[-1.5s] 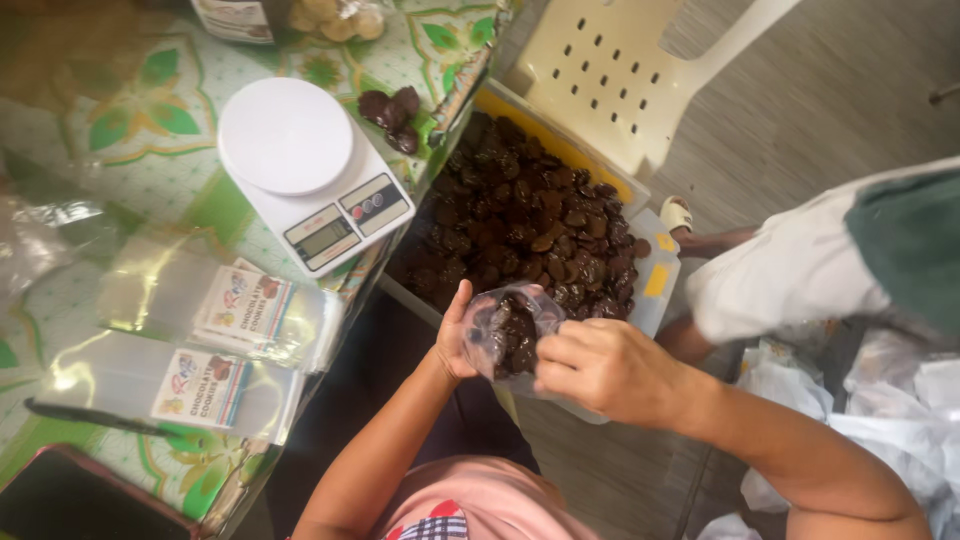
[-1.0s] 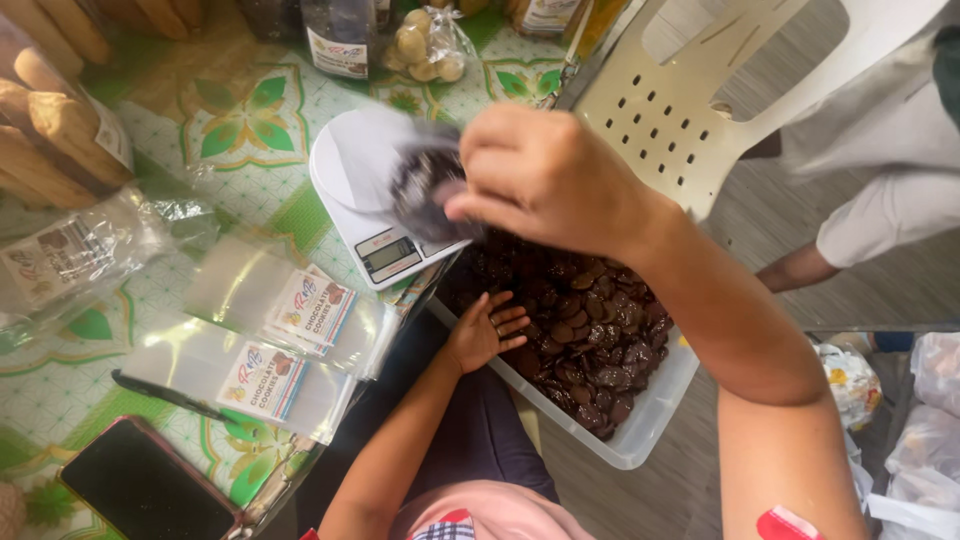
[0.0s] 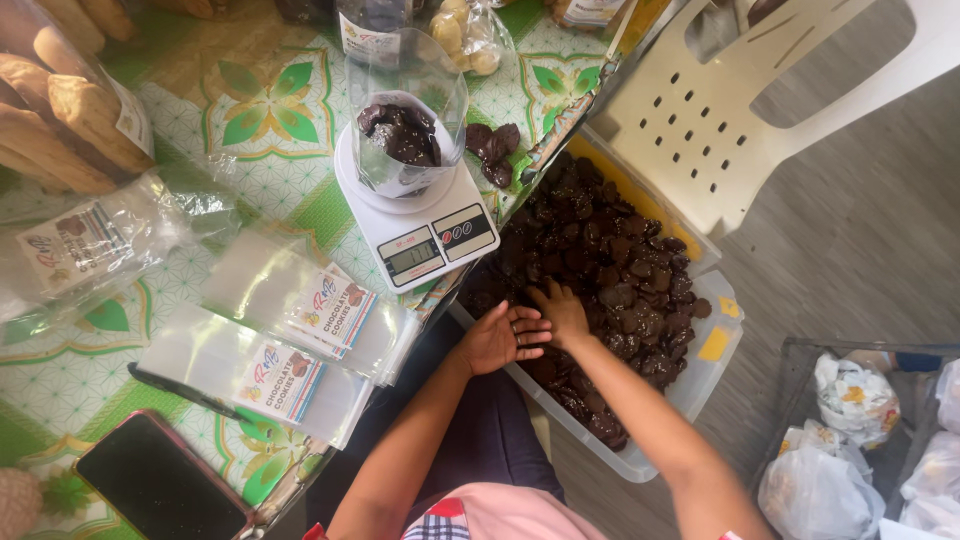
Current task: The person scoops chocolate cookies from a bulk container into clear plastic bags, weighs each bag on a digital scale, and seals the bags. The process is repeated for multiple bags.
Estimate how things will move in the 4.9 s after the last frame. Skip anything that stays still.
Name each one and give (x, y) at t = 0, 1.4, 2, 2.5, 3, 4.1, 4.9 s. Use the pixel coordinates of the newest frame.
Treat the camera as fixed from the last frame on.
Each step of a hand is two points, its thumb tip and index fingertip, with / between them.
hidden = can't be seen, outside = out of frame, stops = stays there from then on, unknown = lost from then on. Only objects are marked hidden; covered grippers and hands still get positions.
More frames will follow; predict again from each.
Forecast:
clear plastic bag of chocolate cookies: (405, 132) (405, 132) (405, 132) (369, 131) outside hidden (258, 10)
clear plastic bag with cookie label: (312, 305) (312, 305) (312, 305) (312, 305) (312, 305) (312, 305) (439, 302)
left hand: (505, 302)/(535, 316) (508, 305)/(537, 316) (507, 305)/(535, 317) (505, 302)/(535, 317) (503, 299)/(531, 314) (508, 299)/(537, 313) (497, 321)/(520, 307)
right hand: (545, 311)/(532, 286) (481, 115)/(469, 72) (502, 78)/(490, 63) (318, 44)/(351, 37) outside unknown

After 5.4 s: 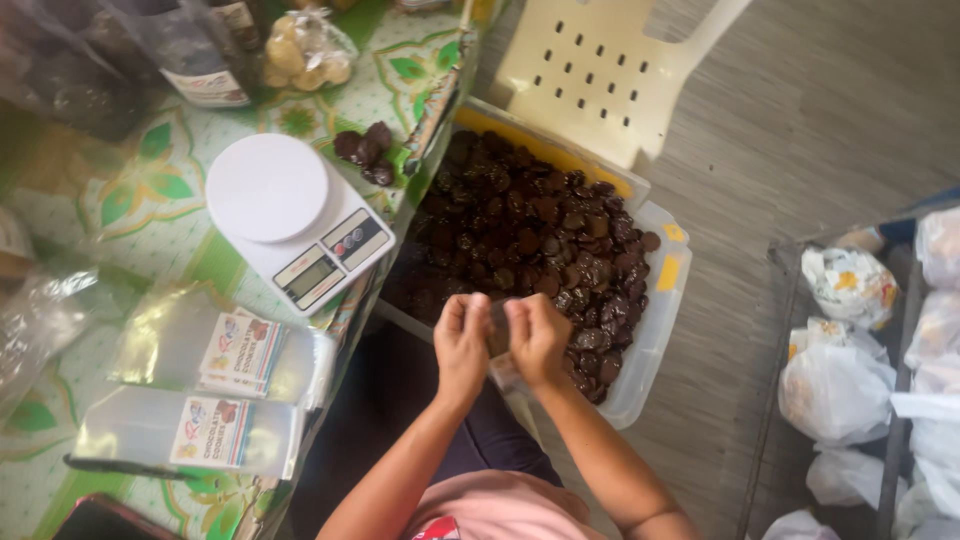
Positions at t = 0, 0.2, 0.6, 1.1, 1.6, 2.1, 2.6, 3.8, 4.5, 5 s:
clear plastic bag with cookie label: (499, 342) (502, 354) (515, 341) (534, 321) (529, 341) (531, 345) (501, 338) (483, 320) (527, 315) (498, 295)
left hand: (480, 303)/(484, 317) (466, 310)/(485, 343) (474, 309)/(486, 352) (515, 332)/(514, 322) (539, 346)/(537, 329) (523, 337)/(527, 342) (539, 353)/(534, 351) (526, 333)/(534, 324) (507, 333)/(526, 288) (535, 348)/(562, 304)
right hand: (512, 307)/(516, 317) (496, 334)/(503, 356) (495, 371)/(516, 383) (562, 329)/(566, 310) (546, 357)/(547, 324) (540, 382)/(540, 342) (549, 344)/(541, 336) (549, 328)/(535, 318) (567, 322)/(550, 294) (524, 327)/(511, 299)

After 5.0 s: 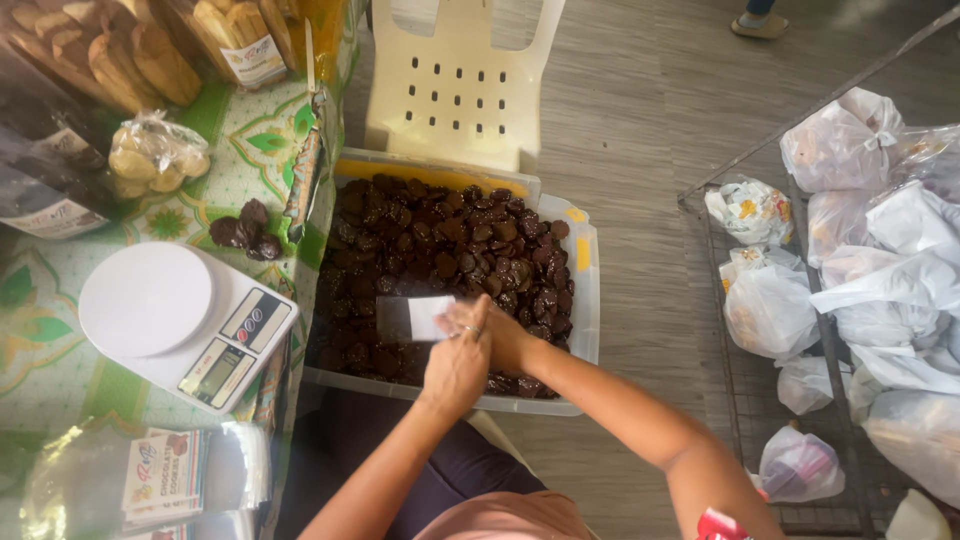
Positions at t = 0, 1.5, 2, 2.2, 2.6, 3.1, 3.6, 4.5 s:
clear plastic bag with cookie label: (420, 318) (514, 413) (507, 411) (508, 399) (505, 398) (437, 371) (381, 366) (373, 346)
left hand: (467, 357)/(480, 307) (475, 403)/(478, 331) (481, 405)/(466, 333) (469, 409)/(463, 341) (455, 394)/(459, 344) (377, 362)/(403, 331) (312, 349)/(360, 322) (310, 345)/(359, 318)
right hand: (455, 340)/(433, 318) (442, 401)/(445, 419) (451, 416)/(453, 425) (448, 404)/(449, 404) (444, 413)/(441, 403) (472, 361)/(444, 359) (329, 243)/(326, 187) (389, 296)/(367, 277)

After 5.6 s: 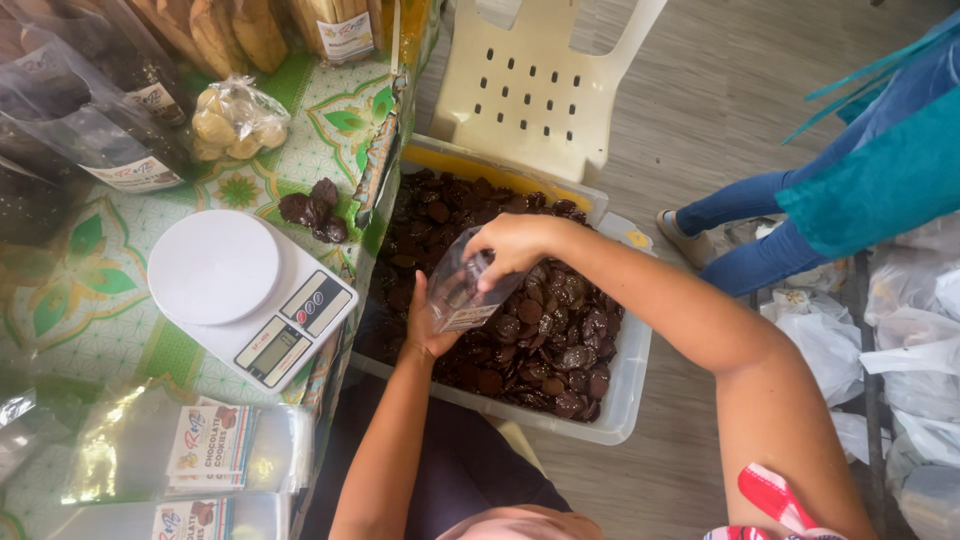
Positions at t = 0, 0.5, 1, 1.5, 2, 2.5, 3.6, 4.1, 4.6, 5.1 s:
clear plastic bag with cookie label: (468, 285) (468, 286) (428, 300) (450, 283) (448, 283) (450, 283) (447, 281) stops
handful of chocolate cookies: (462, 293) (465, 281) (431, 314) (450, 298) (449, 294) (449, 296) (448, 292) (444, 290) (439, 284) (440, 283)
large handful of chocolate cookies: hidden hidden hidden hidden hidden hidden hidden hidden (489, 264) (510, 277)
left hand: (412, 272)/(462, 273) (412, 274)/(457, 262) (385, 288)/(437, 273) (402, 272)/(447, 264) (405, 273)/(446, 266) (405, 273)/(447, 267) (405, 274)/(444, 266) (402, 273)/(437, 262) (403, 274)/(431, 255) (405, 274)/(431, 253)
right hand: (488, 292)/(464, 261) (456, 253)/(460, 249) (466, 312)/(447, 272) (448, 298)/(442, 267) (444, 296)/(454, 272) (451, 283)/(450, 277) (447, 300)/(448, 279) (457, 293)/(464, 267) (480, 273)/(481, 245) (510, 250)/(501, 248)

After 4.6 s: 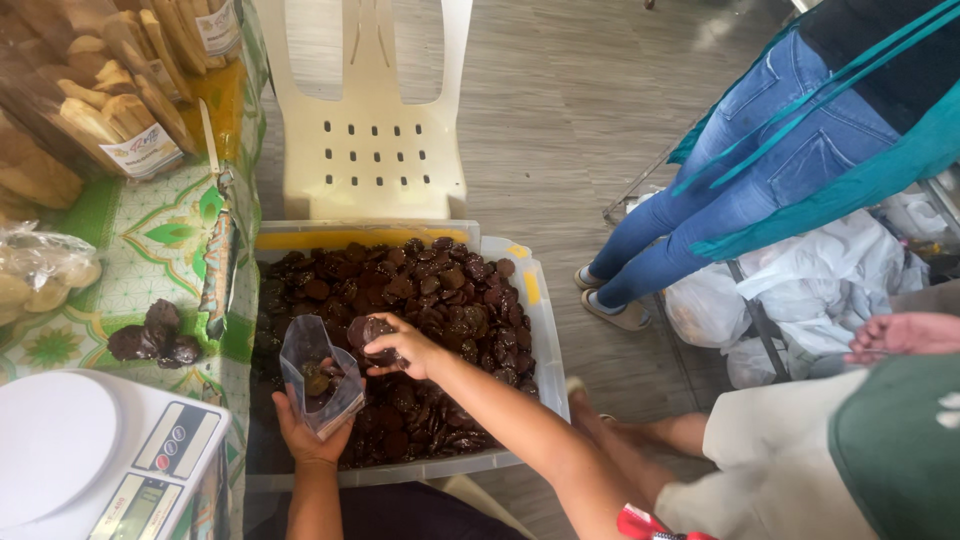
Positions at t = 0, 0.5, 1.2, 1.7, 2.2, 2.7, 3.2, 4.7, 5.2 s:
clear plastic bag with cookie label: (321, 376) (320, 376) (337, 364) (350, 356) (389, 395) (409, 421) (435, 431) (453, 430) (431, 424)
large handful of chocolate cookies: (374, 339) (396, 346) (379, 314) (336, 371) hidden hidden hidden hidden hidden
left hand: (269, 392)/(303, 356) (270, 393)/(300, 355) (268, 390)/(324, 355) (289, 379)/(349, 346) (306, 403)/(350, 361) (335, 418)/(377, 381) (349, 421)/(397, 390) (351, 430)/(390, 389) (339, 425)/(393, 387)
right hand: (365, 354)/(360, 322) (384, 320)/(378, 320) (373, 310)/(343, 285) (337, 380)/(332, 339) (383, 413)/(403, 393) (452, 427)/(424, 438) (461, 458)/(445, 433) (466, 469)/(477, 418) (439, 409)/(444, 395)

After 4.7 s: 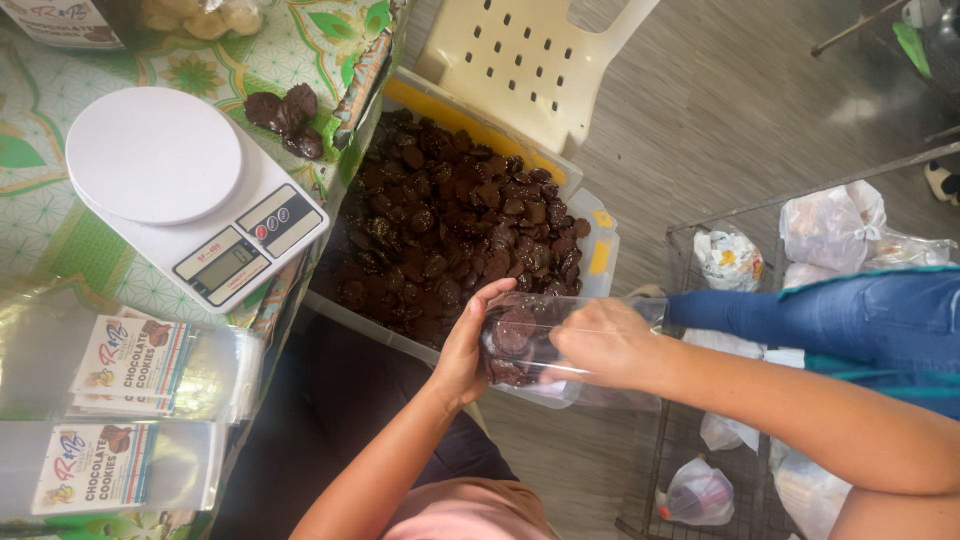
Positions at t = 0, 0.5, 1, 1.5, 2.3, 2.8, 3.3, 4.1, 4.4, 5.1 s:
clear plastic bag with cookie label: (558, 347) (543, 331) (552, 356) (560, 367) (560, 359) (561, 367) (555, 375) (570, 344) (569, 345) (574, 361)
left hand: (476, 295)/(513, 281) (461, 285)/(512, 281) (478, 292)/(527, 290) (480, 296)/(530, 294) (486, 308)/(528, 296) (504, 310)/(550, 321) (517, 310)/(561, 344) (489, 319)/(516, 280) (515, 323)/(530, 293) (521, 317)/(539, 300)
right hand: (549, 385)/(577, 350) (565, 323)/(573, 313) (573, 364)/(539, 336) (557, 367)/(526, 326) (557, 375)/(521, 344) (562, 394)/(556, 349) (552, 407)/(553, 397) (552, 327)/(543, 328) (550, 363)/(555, 346) (535, 350)/(544, 361)

